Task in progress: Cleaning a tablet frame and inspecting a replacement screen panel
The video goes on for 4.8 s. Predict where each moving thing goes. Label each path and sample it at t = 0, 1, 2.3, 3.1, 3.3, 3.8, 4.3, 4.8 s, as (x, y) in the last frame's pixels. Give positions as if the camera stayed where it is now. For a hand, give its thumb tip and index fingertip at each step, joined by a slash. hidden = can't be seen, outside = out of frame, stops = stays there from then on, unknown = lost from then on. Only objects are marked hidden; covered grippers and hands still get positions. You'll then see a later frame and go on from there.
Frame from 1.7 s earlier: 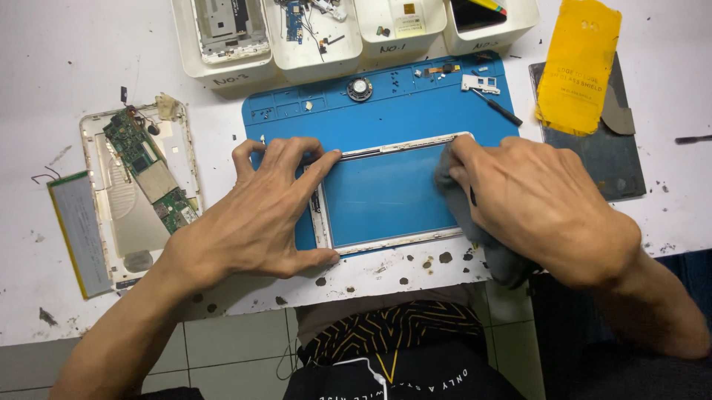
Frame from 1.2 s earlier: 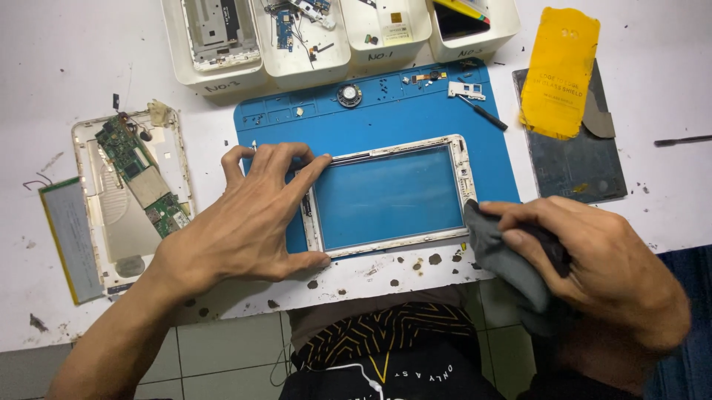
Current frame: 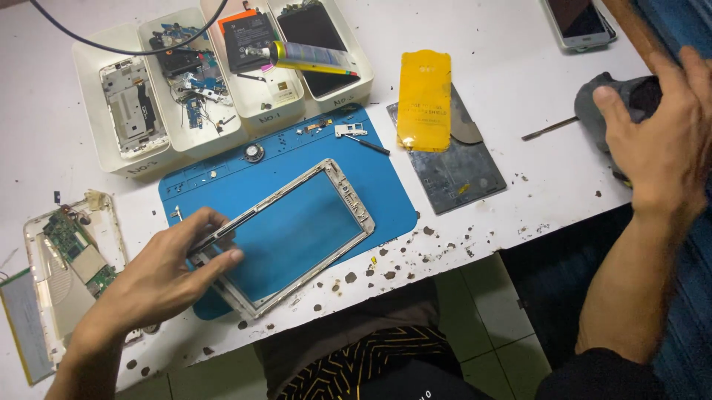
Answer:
white tablet frame with glass: (283, 238) (276, 256) (269, 248) (222, 237) stops
yellow screen protector sheet: (425, 100) (422, 101) (449, 40) stops
black LCD screen panel: (451, 156) (451, 156) (447, 142) (312, 270) (319, 253) (308, 245) (310, 251) (308, 258)
left hand: (239, 256)/(232, 249) (248, 296)/(228, 278) (297, 334)/(284, 316) (228, 294)/(234, 242) (239, 290)/(236, 244) (233, 289)/(224, 247) (234, 291)/(220, 250) (220, 291)/(219, 271)
right hand: (605, 92)/(652, 55) (457, 133)/(447, 106) (427, 185)/(499, 133) (375, 274)/(354, 261) (388, 253)/(356, 245) (369, 231)/(353, 227) (384, 231)/(384, 204) (381, 254)/(376, 235)

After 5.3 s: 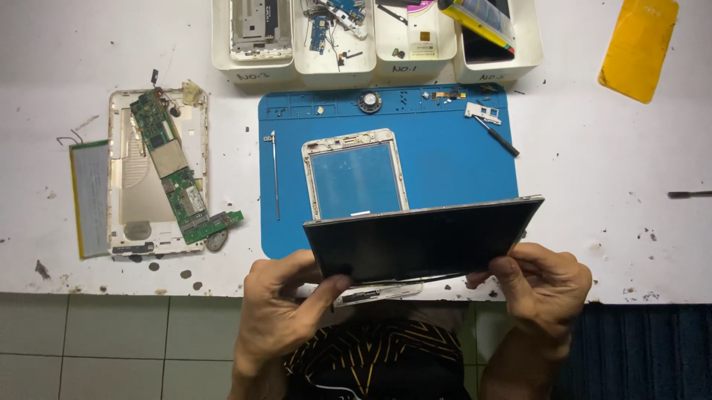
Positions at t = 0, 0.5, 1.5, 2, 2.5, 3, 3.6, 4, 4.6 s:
black LCD screen panel: (421, 241) (408, 218) (406, 240) (408, 243) (395, 251) (384, 250) (393, 236) (404, 236) (417, 239)
left hand: (348, 278)/(343, 262) (332, 254)/(310, 191) (330, 249)/(325, 225) (326, 254)/(324, 243) (332, 263)/(335, 255) (323, 258)/(325, 254) (316, 247)/(309, 239) (362, 249)/(366, 243) (357, 248)/(367, 240)
right hand: (494, 258)/(488, 251) (495, 244)/(492, 226) (490, 258)/(492, 236) (491, 252)/(493, 240) (358, 262)/(347, 249) (335, 264)/(337, 252) (412, 246)/(411, 228) (405, 252)/(412, 239) (440, 249)/(453, 226)

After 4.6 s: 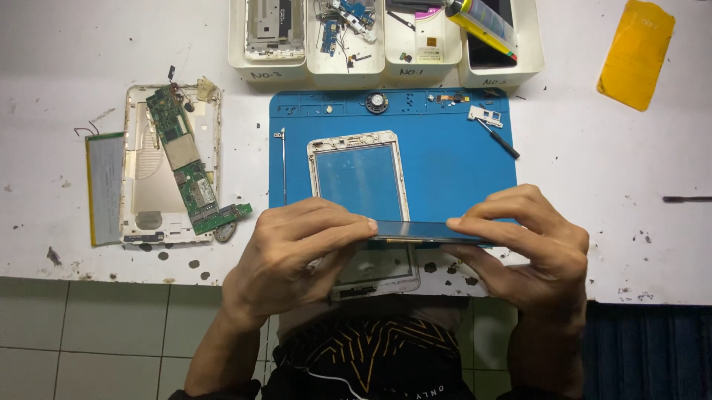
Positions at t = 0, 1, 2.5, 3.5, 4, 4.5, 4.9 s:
black LCD screen panel: (421, 231) (444, 235) (413, 245) (398, 238) (393, 237) (393, 236) (385, 235)
left hand: (363, 239)/(373, 230) (405, 224)/(409, 236) (359, 246)/(375, 247) (341, 250)/(347, 249) (339, 245)/(345, 244) (363, 269)/(358, 263) (338, 265)/(324, 252)
right hand: (441, 242)/(454, 219) (465, 250)/(492, 239) (459, 277)/(478, 258) (447, 268)/(476, 252) (443, 261)/(476, 257) (448, 273)/(474, 259) (449, 270)/(472, 256)

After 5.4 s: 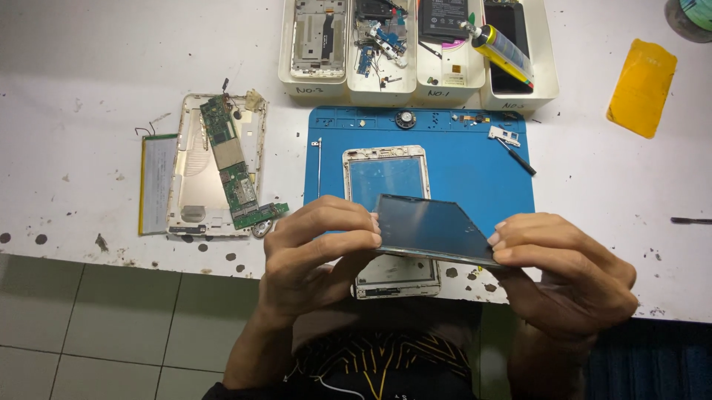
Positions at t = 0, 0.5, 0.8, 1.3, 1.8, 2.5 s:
black LCD screen panel: (429, 229) (441, 181) (438, 175) (427, 173) (429, 176) (435, 182)
left hand: (380, 241)/(378, 240) (382, 207)/(393, 206) (399, 193)/(393, 198) (410, 201)/(411, 204) (411, 204)/(422, 210) (415, 207)/(413, 213)
right hand: (480, 252)/(500, 252) (494, 214)/(503, 219) (480, 206)/(495, 204) (444, 216)/(451, 207) (439, 217)/(444, 212) (480, 218)/(485, 215)

